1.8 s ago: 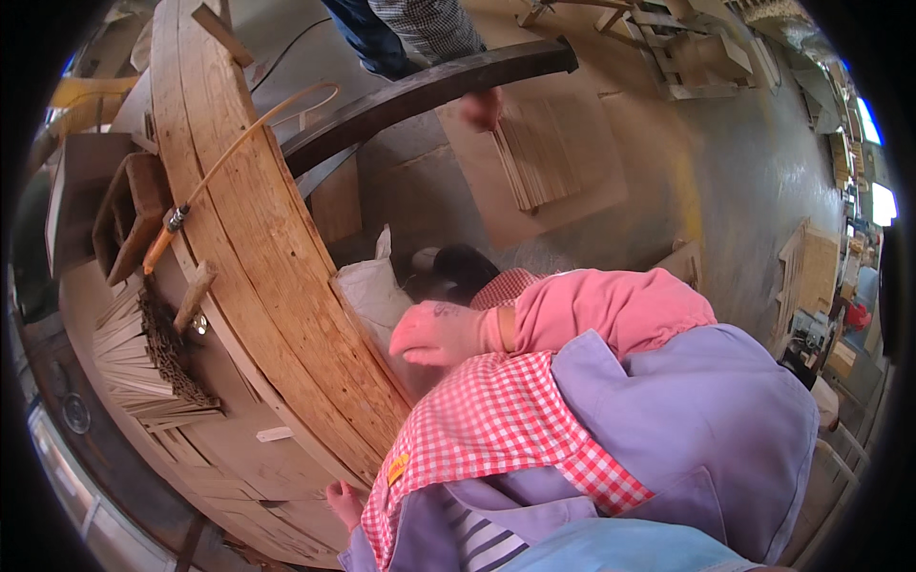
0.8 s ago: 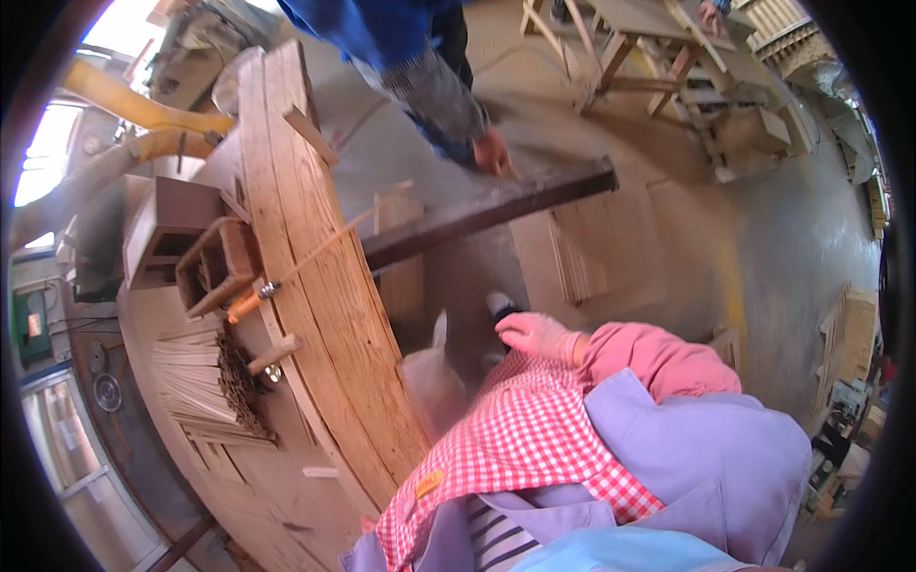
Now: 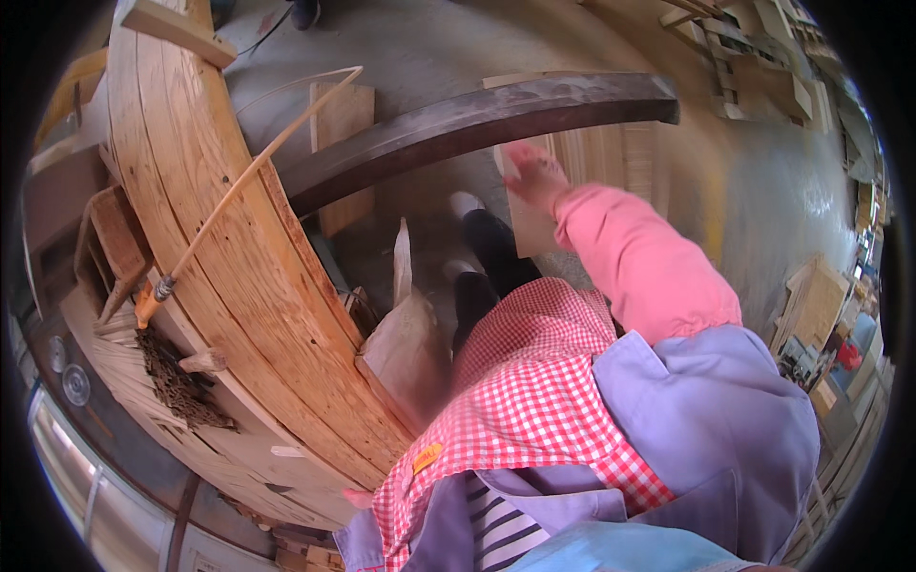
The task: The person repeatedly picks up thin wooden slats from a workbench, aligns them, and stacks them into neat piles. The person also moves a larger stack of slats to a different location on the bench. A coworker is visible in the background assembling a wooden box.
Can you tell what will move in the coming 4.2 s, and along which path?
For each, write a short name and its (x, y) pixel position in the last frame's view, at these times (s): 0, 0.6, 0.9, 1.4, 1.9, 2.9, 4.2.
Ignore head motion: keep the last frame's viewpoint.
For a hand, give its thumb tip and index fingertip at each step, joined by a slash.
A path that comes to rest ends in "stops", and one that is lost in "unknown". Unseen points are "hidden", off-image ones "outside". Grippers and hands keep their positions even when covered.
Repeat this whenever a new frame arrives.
left hand: (333, 483)/(345, 476) (344, 502)/(358, 492) (345, 499)/(357, 494) (352, 480)/(359, 472) (355, 458)/(357, 459) stops
right hand: (506, 176)/(508, 153) (492, 92)/(493, 71) (497, 92)/(497, 70) (496, 207)/(496, 178) (414, 399)/(402, 377) (341, 422)/(328, 423) (342, 423)/(329, 424)

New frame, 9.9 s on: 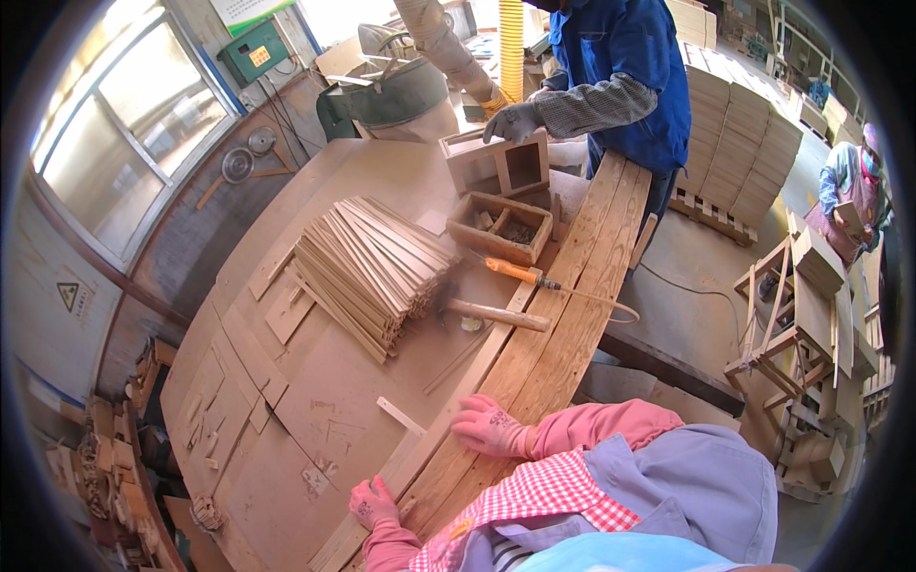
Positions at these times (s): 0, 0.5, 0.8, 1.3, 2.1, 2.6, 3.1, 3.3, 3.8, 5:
left hand: (378, 480)/(368, 484) (377, 480)/(369, 484) (377, 479)/(369, 484) (376, 481)/(369, 483) (377, 481)/(369, 484) (378, 481)/(369, 485) (383, 482)/(373, 485) (383, 478)/(374, 481) (386, 475)/(377, 479) (382, 468)/(380, 463)

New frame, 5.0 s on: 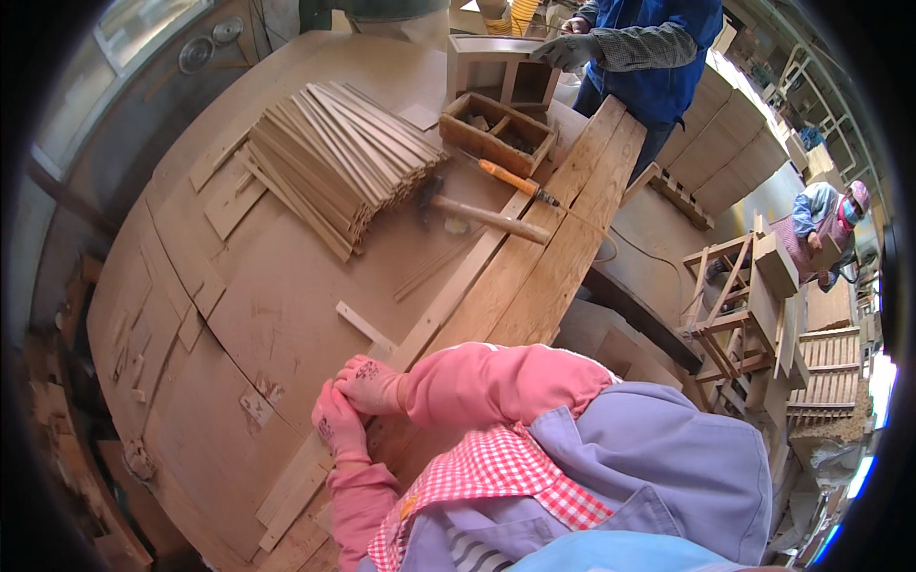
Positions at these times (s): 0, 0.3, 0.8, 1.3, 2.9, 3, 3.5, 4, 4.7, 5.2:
left hand: (334, 393)/(331, 386) (338, 394)/(331, 399) (321, 407)/(319, 415) (317, 421)/(313, 427) (320, 429)/(314, 431) (320, 429)/(314, 431) (319, 426)/(316, 431) (313, 419)/(311, 423) (316, 421)/(315, 426) (315, 433)/(315, 437)
right hand: (345, 402)/(344, 392) (410, 345)/(398, 329) (435, 349)/(427, 343) (423, 351)/(418, 345) stops

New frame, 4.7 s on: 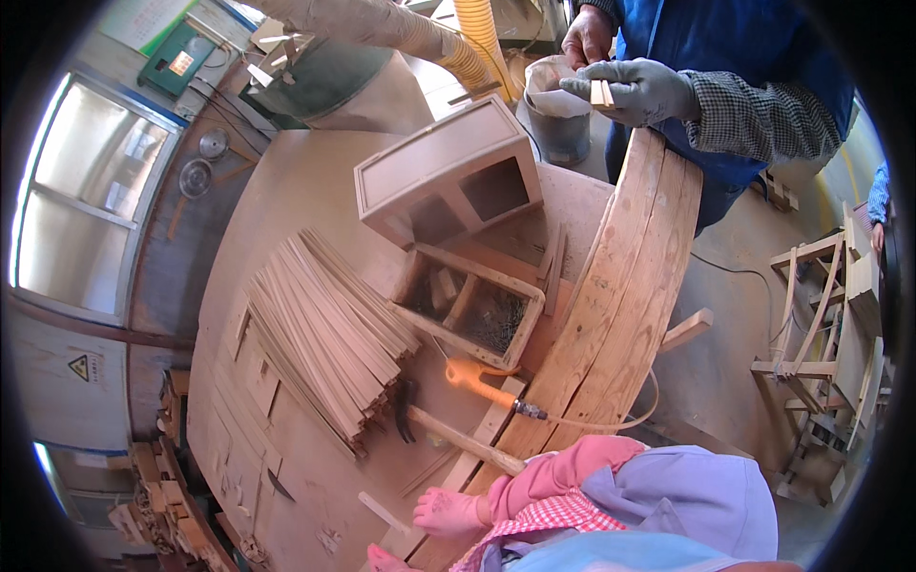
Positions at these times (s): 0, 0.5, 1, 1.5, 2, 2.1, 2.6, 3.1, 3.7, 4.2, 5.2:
left hand: (375, 541)/(377, 541) (375, 548)/(377, 548) (375, 544)/(377, 544) (377, 524)/(378, 526) (385, 534)/(387, 538) (387, 533)/(389, 535) (388, 530)/(387, 526) (387, 533)/(382, 523) outside outside outside
right hand: (431, 530)/(431, 525) (430, 530)/(431, 525) (430, 528)/(429, 523) (437, 523)/(426, 518) (442, 516)/(434, 511) (443, 516)/(436, 512) (429, 514)/(414, 502) (384, 543)/(380, 529) (384, 544)/(385, 530) (384, 541)/(382, 530) (395, 544)/(393, 529)

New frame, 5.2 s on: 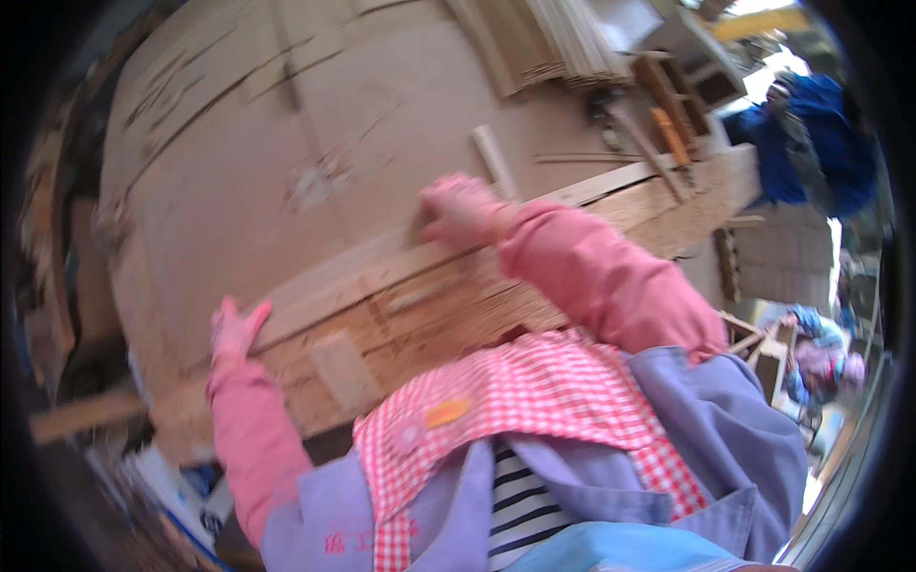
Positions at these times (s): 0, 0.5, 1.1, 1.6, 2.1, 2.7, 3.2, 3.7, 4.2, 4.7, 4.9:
bundle of thin wooden slats: (358, 262) (357, 260) (359, 255) (354, 257) (354, 257) (350, 261) (357, 259) (364, 255) (372, 250) stops
left hand: (266, 307)/(234, 303) (261, 299)/(230, 305) (267, 311)/(227, 300) (268, 312)/(225, 299) (269, 311)/(225, 298) (271, 311)/(227, 299) (312, 282)/(290, 275) (322, 284)/(287, 273) (309, 272)/(285, 275) stops
right hand: (429, 235)/(434, 214) (414, 228)/(422, 213) (416, 242)/(421, 214) (415, 241)/(419, 212) (416, 243)/(419, 216) (416, 241)/(420, 214) (415, 242)/(420, 216) (410, 243)/(416, 216) (435, 286)/(416, 216) (422, 274)/(417, 215) (421, 271)/(418, 214)

